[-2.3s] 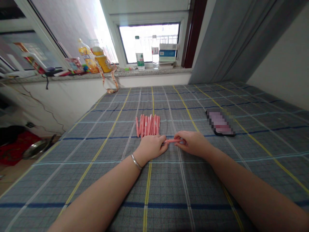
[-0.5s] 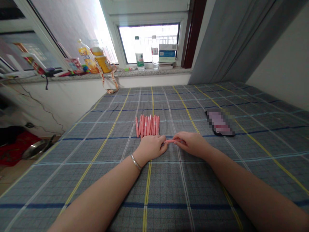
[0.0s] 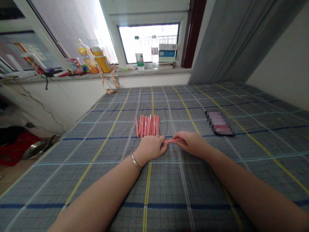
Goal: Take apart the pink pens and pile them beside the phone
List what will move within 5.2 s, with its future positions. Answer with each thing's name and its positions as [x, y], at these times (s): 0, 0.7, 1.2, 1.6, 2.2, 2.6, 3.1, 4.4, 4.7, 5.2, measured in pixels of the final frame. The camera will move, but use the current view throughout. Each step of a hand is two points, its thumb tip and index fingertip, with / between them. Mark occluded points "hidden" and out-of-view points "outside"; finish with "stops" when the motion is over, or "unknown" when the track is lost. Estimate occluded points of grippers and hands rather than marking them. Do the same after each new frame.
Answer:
pink pen: [170, 141] [168, 140] [163, 139] [163, 140] [163, 139] [163, 140] stops
pink pen barrel section: hidden [178, 138] [182, 131] [189, 122] [189, 125] [190, 126] stops
right hand: [176, 142]/[174, 141] [176, 141]/[176, 140] [182, 128]/[183, 129] [193, 119]/[194, 122] [191, 125]/[191, 124] [193, 126]/[191, 125] [176, 139]/[175, 139] [192, 127]/[190, 127] [182, 133]/[181, 132] [176, 142]/[177, 143]

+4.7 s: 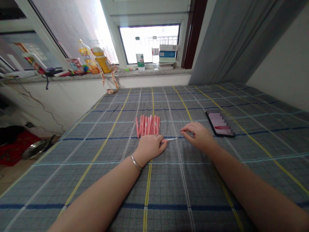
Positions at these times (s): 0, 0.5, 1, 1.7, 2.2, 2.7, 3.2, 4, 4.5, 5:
pink pen: [164, 140] [164, 142] [164, 141] [163, 140] [168, 142] [174, 141] [186, 137] [190, 137] stops
white pen refill: [170, 139] [171, 142] [187, 133] [190, 133] stops
left hand: [168, 141]/[160, 143] [169, 143]/[161, 144] [168, 142]/[160, 144] [164, 140]/[162, 138] [167, 145]/[167, 138] [170, 145]/[170, 142] [170, 143]/[171, 141] [169, 144]/[170, 144] [171, 149]/[171, 149] [177, 149]/[182, 140]
right hand: [182, 133]/[181, 133] [176, 142]/[177, 143] [197, 131]/[197, 133] [194, 128]/[194, 129] [171, 145]/[169, 143] [180, 141]/[179, 140] [189, 137]/[188, 136] [193, 138]/[194, 139] [198, 133]/[196, 134] [200, 133]/[198, 134]

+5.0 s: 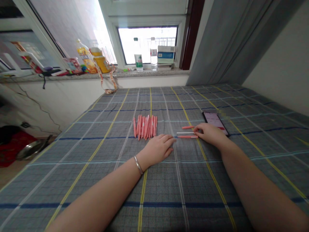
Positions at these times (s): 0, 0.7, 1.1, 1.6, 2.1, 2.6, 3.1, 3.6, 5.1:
pink pen: [187, 137] [183, 143] [162, 134] [163, 134] [162, 133] [166, 139] [166, 140] [166, 144] [163, 141]
white pen refill: [186, 133] [187, 129] [181, 127] [173, 130] [171, 131] [171, 138] [171, 138] [169, 143] [167, 138]
left hand: [173, 149]/[177, 140] [181, 143]/[180, 143] [160, 138]/[164, 139] [163, 138]/[166, 135] [162, 137]/[165, 134] [168, 141]/[169, 138] [166, 144]/[172, 137] [171, 146]/[166, 145] [165, 141]/[160, 144]
right hand: [196, 133]/[194, 134] [195, 131]/[193, 131] [189, 131]/[188, 131] [186, 133]/[185, 133] [187, 132]/[185, 132] [181, 137]/[179, 137] [178, 141]/[176, 141] [176, 146]/[174, 146] [185, 135]/[185, 136]

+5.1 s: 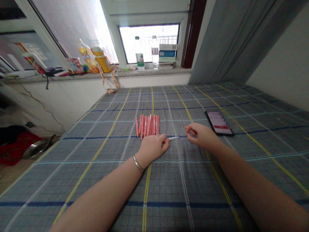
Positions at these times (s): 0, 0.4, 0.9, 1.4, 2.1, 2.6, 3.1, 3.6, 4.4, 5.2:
pink pen: [166, 140] [166, 140] [167, 140] [167, 141] [167, 140] [166, 140] [167, 140] [167, 141] [169, 140] [173, 141]
pink pen barrel section: [188, 127] [188, 127] [188, 127] [188, 127] [188, 127] [191, 131] [185, 137] [182, 137] [180, 139] [180, 140]
left hand: [169, 140]/[163, 143] [169, 140]/[163, 143] [169, 141]/[163, 143] [169, 142]/[164, 143] [169, 141]/[164, 143] [168, 140]/[163, 143] [169, 140]/[164, 143] [170, 141]/[165, 144] [170, 143]/[170, 141] [172, 143]/[171, 141]
right hand: [189, 135]/[189, 135] [185, 139]/[185, 138] [184, 138]/[183, 138] [181, 140]/[181, 139] [187, 135]/[183, 125] [190, 133]/[189, 132] [184, 139]/[183, 138] [180, 140]/[179, 139] [178, 141]/[177, 140] [177, 142]/[178, 140]

